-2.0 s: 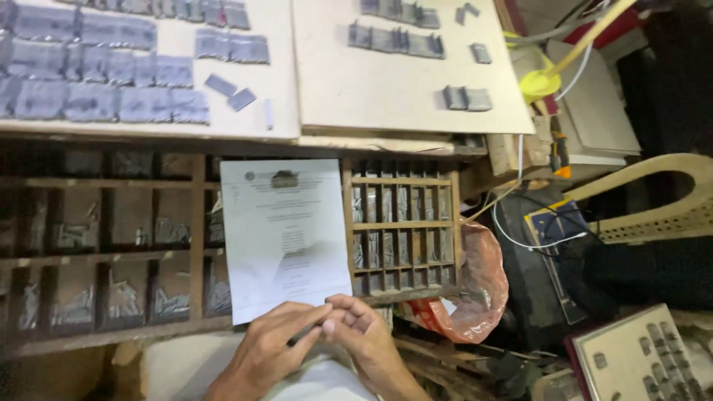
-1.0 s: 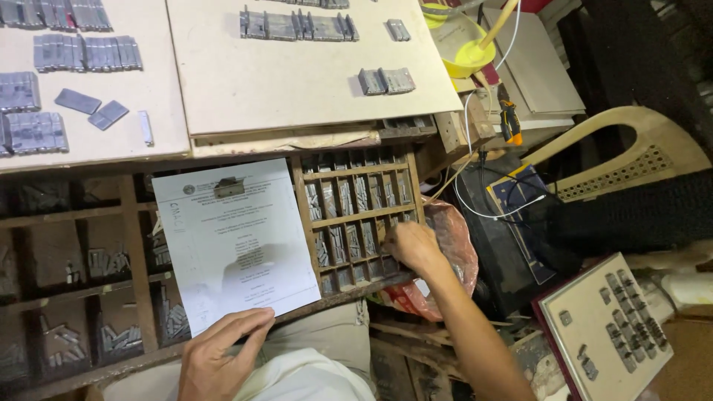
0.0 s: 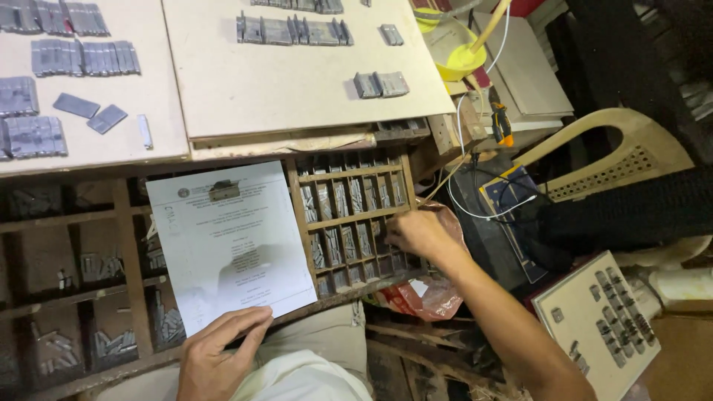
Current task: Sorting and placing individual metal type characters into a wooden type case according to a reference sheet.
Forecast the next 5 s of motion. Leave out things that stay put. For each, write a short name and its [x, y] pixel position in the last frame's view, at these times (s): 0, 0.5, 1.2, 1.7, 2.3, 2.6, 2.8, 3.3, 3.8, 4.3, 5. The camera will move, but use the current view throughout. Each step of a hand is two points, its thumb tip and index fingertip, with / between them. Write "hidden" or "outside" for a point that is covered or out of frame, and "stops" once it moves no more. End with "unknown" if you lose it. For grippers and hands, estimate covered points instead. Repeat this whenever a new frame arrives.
short line of metal type: [237, 340] [240, 339] [245, 337] [276, 324] [298, 335] [299, 331] [299, 330] [297, 332] [296, 345] [277, 346] [250, 346]
small metal type piece: hidden hidden hidden [345, 301] [315, 329] [312, 327] [313, 326] [313, 327] hidden hidden hidden
left hand: [267, 326]/[271, 313] [261, 325]/[263, 312] [275, 321]/[276, 312] [295, 321]/[290, 300] [309, 339]/[311, 310] [309, 337]/[308, 306] [309, 336]/[307, 308] [307, 334]/[308, 307] [307, 348]/[314, 319] [257, 344]/[266, 323] [270, 339]/[280, 323]
right hand: [389, 240]/[393, 235] [391, 224]/[386, 223] [385, 239]/[380, 235] [346, 301]/[343, 288] [320, 328]/[312, 305] [320, 325]/[311, 300] [320, 326]/[312, 301] [323, 320]/[311, 302] [313, 341]/[308, 313] [364, 284]/[362, 279] [386, 199]/[383, 195]

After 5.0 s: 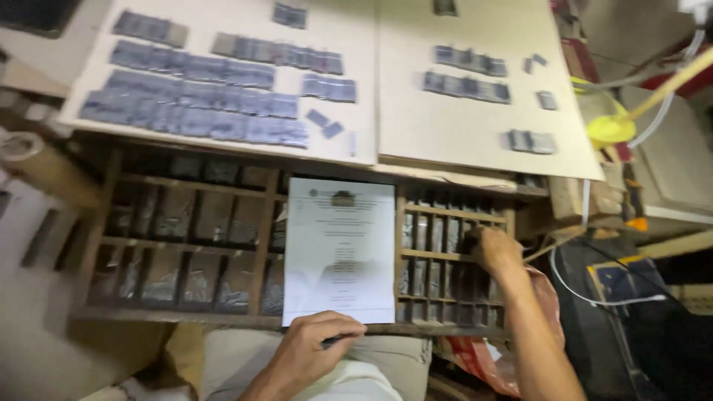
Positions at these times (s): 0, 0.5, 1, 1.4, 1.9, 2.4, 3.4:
short line of metal type: [338, 339] [335, 336] [358, 321] [372, 328] [369, 337] stops
small metal type piece: hidden [469, 243] [400, 310] [389, 324] [384, 332] stops
left hand: [355, 338]/[367, 328] [358, 335]/[364, 323] [371, 327]/[374, 303] [381, 333]/[382, 308] [376, 340]/[382, 316] [381, 344]/[381, 320] [379, 345]/[380, 322]
right hand: [482, 247]/[479, 242] [469, 243]/[473, 249] [407, 309]/[404, 302] [395, 328]/[395, 315] [391, 337]/[382, 327] [398, 346]/[385, 335] [391, 346]/[380, 335]

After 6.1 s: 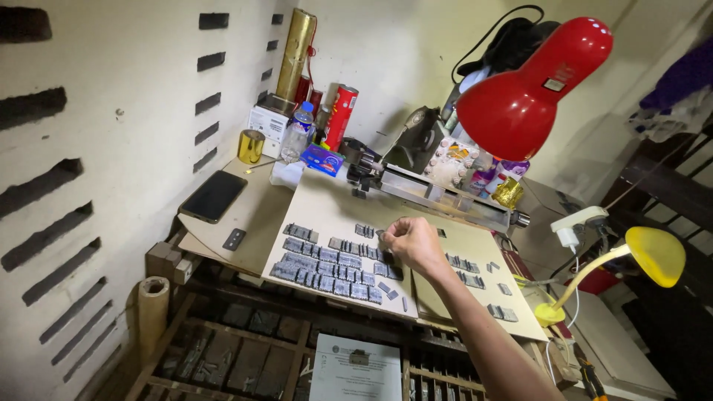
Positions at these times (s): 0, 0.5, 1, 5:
right hand: [380, 242]/[382, 243] [374, 245]/[375, 234] [404, 250]/[400, 240] unknown

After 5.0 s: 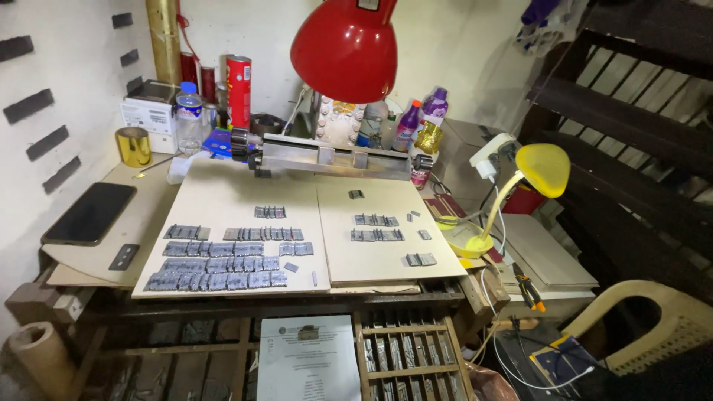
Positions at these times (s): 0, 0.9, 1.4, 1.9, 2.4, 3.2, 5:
bunch of grey metal spacers: hidden [409, 321] [354, 250] stops

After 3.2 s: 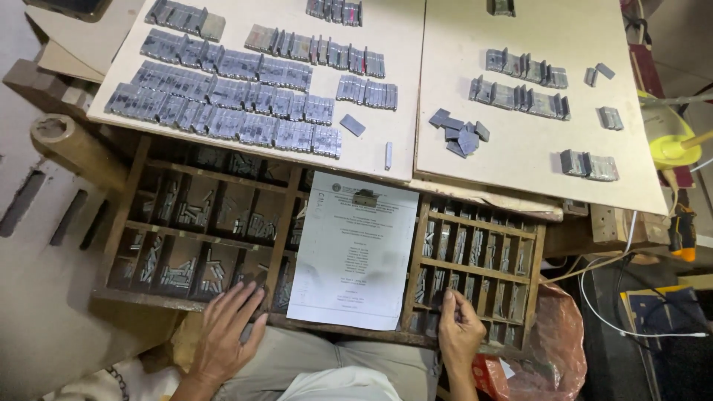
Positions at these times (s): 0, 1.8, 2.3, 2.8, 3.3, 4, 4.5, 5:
short line of metal type with spacer: hidden hidden hidden hidden [216, 300] [345, 341] stops
left hand: [262, 319]/[260, 292] [256, 330]/[262, 313] [136, 287]/[137, 287] [143, 274]/[145, 279] [240, 298]/[245, 290] [348, 349]/[343, 336] [367, 348]/[373, 330] [364, 343]/[369, 331]

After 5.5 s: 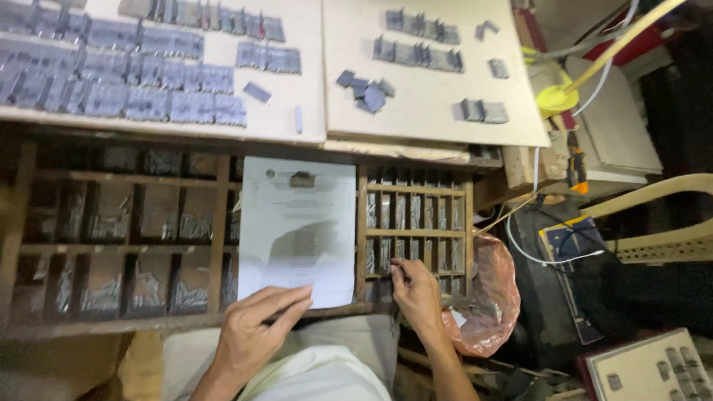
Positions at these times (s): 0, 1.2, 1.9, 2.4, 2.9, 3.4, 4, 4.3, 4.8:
short line of metal type with spacer: [278, 314] [299, 290] [334, 316] [343, 316] [320, 329] [328, 318] [328, 313] [329, 310] [315, 327]
small metal type piece: hidden hidden [385, 290] [357, 305] hidden hidden hidden hidden hidden
left hand: [306, 307]/[309, 287] [321, 293]/[315, 263] [353, 313]/[359, 289] [343, 327]/[353, 301] [333, 324]/[346, 306] [341, 315]/[340, 292] [337, 315]/[335, 292] [336, 315]/[338, 291] [336, 321]/[345, 305]
right hand: [395, 269]/[394, 259] [428, 180]/[427, 185] [392, 297]/[390, 283] [370, 313]/[362, 296] [404, 266]/[404, 258] [359, 309]/[359, 299] [350, 311]/[347, 299] [355, 313]/[349, 294] [377, 269]/[375, 259]

